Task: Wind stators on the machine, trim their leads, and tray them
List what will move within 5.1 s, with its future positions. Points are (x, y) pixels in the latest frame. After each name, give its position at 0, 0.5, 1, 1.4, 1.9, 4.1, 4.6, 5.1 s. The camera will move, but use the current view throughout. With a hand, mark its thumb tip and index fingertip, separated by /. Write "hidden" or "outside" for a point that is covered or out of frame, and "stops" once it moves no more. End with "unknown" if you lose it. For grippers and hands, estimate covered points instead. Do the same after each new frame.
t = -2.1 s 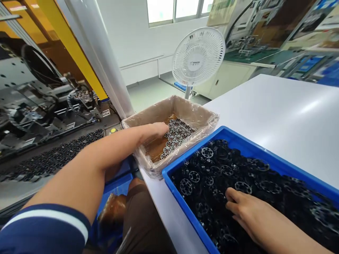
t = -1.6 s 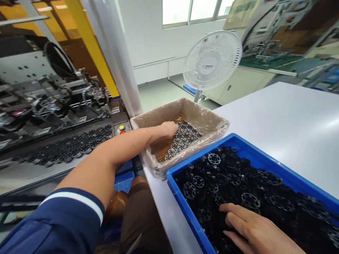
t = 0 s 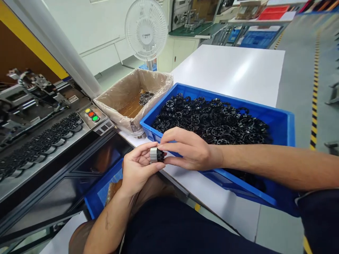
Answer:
silver stator core: (154, 155) (157, 158) (142, 144) (139, 151) (155, 158) hidden hidden hidden
black plastic end cap: (160, 155) (163, 160) (142, 148) (135, 152) (152, 158) hidden hidden hidden
left hand: (166, 163)/(157, 143) (170, 169)/(160, 145) (146, 149)/(144, 136) (147, 156)/(142, 138) (169, 169)/(159, 143) outside unknown
right hand: (163, 160)/(159, 152) (163, 165)/(162, 155) (188, 115)/(184, 117) (186, 118)/(188, 118) (164, 153)/(158, 152) (180, 135)/(173, 135) (182, 131)/(176, 136) (182, 131)/(178, 135)

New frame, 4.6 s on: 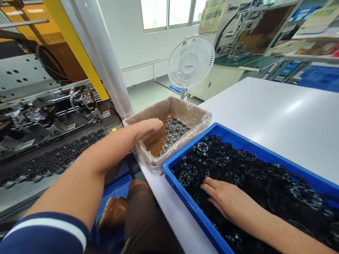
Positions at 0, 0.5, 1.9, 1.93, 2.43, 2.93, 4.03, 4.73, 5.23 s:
silver stator core: hidden hidden outside outside outside (169, 207) outside outside outside
black plastic end cap: hidden hidden outside outside outside (167, 213) outside outside outside
right hand: (214, 190)/(204, 193) (214, 191)/(208, 194) outside outside outside (223, 163)/(220, 164) outside outside outside

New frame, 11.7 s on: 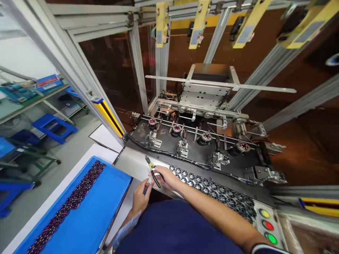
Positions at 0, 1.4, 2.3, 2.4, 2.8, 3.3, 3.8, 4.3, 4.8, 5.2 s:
green and black wire cutters: (152, 170) (145, 126) (168, 134) (168, 134) (164, 141) (200, 149) (201, 148) (244, 163) (243, 162) (247, 160)
left hand: (150, 184)/(150, 180) (154, 172)/(152, 168) (157, 167)/(155, 165) stops
right hand: (153, 166)/(150, 170) (142, 120)/(139, 122) (170, 130)/(168, 132) (170, 130)/(169, 132) (167, 138)/(166, 140) (204, 143)/(202, 144) (206, 142)/(204, 143) (251, 160)/(241, 154) (249, 157)/(243, 157) (253, 158)/(247, 157)

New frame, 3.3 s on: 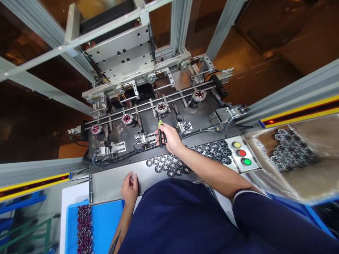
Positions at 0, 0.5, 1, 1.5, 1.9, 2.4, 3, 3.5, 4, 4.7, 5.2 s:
green and black wire cutters: (160, 129) (162, 127) (203, 124) (204, 115) (205, 114) (136, 179) (141, 175) stops
red wound stator: (96, 129) (96, 129) (96, 129) (96, 129) (96, 129) (96, 129) (96, 129) (97, 132) (101, 130) (96, 130) (64, 194)
red wound stator: (127, 119) (127, 119) (127, 119) (127, 119) (127, 119) (127, 119) (127, 119) (129, 121) (129, 120) (129, 120) (114, 156)
left hand: (135, 175)/(133, 172) (135, 175)/(133, 172) (135, 176)/(133, 172) (136, 175)/(132, 172) (136, 175)/(133, 173) (130, 185)/(142, 186) (109, 184)/(113, 180) (98, 135)/(97, 130) (103, 133)/(101, 131) (97, 128)/(97, 131) (73, 194)/(33, 220)
right hand: (158, 124)/(157, 125) (160, 121)/(159, 123) (205, 124)/(195, 118) (205, 110)/(201, 112) (208, 114)/(203, 113) (131, 190)/(132, 178) (131, 158)/(129, 151) (131, 124)/(127, 123) (132, 124)/(127, 122) (130, 121)/(129, 123) (108, 169)/(107, 168)

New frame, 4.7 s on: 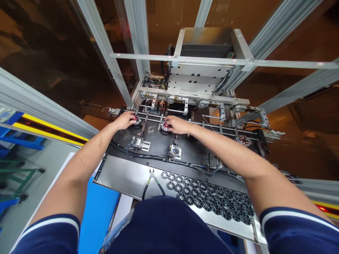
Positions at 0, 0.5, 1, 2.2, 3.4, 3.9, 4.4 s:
red wound stator: (136, 120) (125, 166) (129, 199) (125, 171) stops
red wound stator: (166, 126) (167, 156) (161, 195) (135, 173) stops
copper wound stator: (201, 132) (201, 132) (201, 132) (201, 132) (205, 133) (158, 164) (118, 185)
left hand: (139, 119)/(136, 121) (130, 170)/(113, 176) (137, 203)/(110, 214) (146, 159)/(144, 145) (206, 133)/(206, 133) (159, 169)/(161, 166) (121, 186)/(122, 185)
right hand: (168, 128)/(166, 129) (164, 165)/(164, 164) (157, 205)/(161, 207) (209, 159)/(203, 153) (241, 144)/(240, 141) (239, 137)/(239, 136) unknown

